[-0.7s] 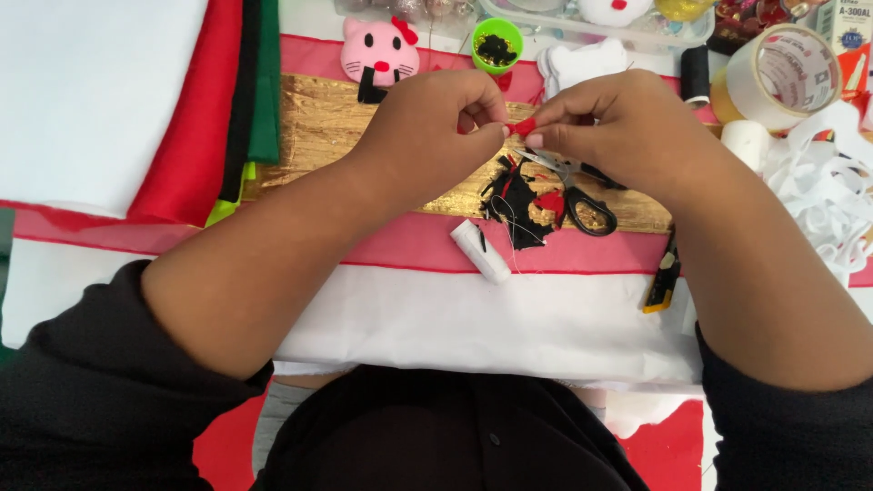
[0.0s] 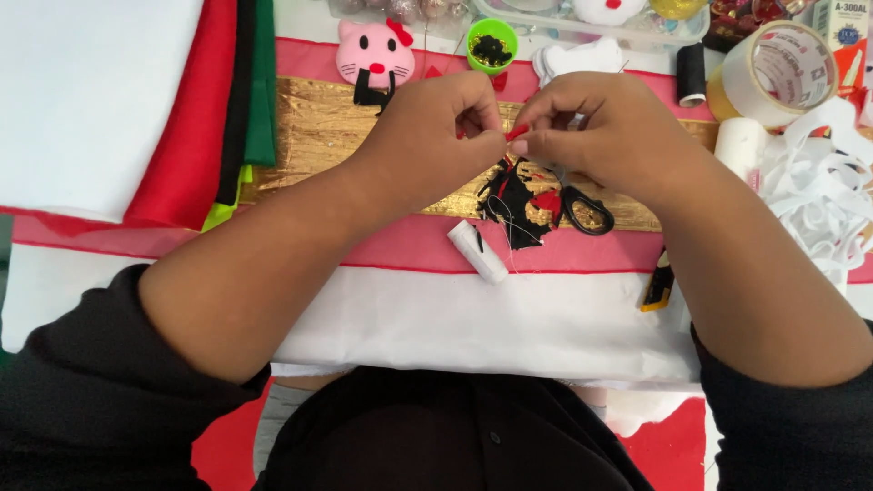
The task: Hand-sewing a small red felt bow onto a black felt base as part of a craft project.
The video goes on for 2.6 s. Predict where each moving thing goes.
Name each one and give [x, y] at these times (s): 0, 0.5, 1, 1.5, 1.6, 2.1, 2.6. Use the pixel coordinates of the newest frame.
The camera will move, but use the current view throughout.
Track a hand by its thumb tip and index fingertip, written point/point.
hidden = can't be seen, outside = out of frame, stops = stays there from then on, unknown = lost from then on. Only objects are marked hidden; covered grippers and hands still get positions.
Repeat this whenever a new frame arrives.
right hand: [517, 144]/[522, 140] [557, 126]/[525, 127] [550, 119]/[538, 108] [540, 131]/[529, 122] [537, 141]/[527, 120] [550, 125]/[539, 123] [538, 124]/[535, 114]

